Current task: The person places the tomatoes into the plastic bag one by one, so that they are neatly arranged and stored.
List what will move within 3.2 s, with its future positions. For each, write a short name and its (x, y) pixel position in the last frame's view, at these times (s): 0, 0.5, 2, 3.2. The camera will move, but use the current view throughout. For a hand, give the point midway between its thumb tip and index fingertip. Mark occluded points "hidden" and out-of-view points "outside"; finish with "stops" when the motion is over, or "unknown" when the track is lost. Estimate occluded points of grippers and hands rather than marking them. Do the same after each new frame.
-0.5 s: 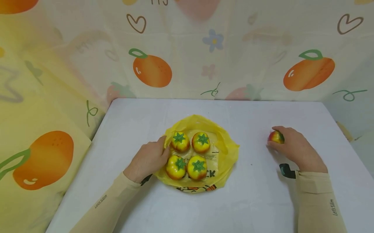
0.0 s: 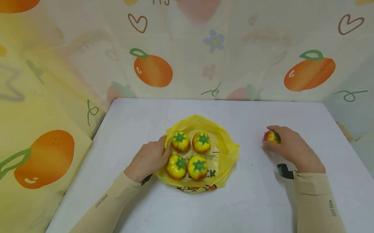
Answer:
yellow-red tomato with green top: (273, 138) (264, 136) (212, 150) (211, 155)
right hand: (261, 136) (251, 134) (201, 151) (202, 156)

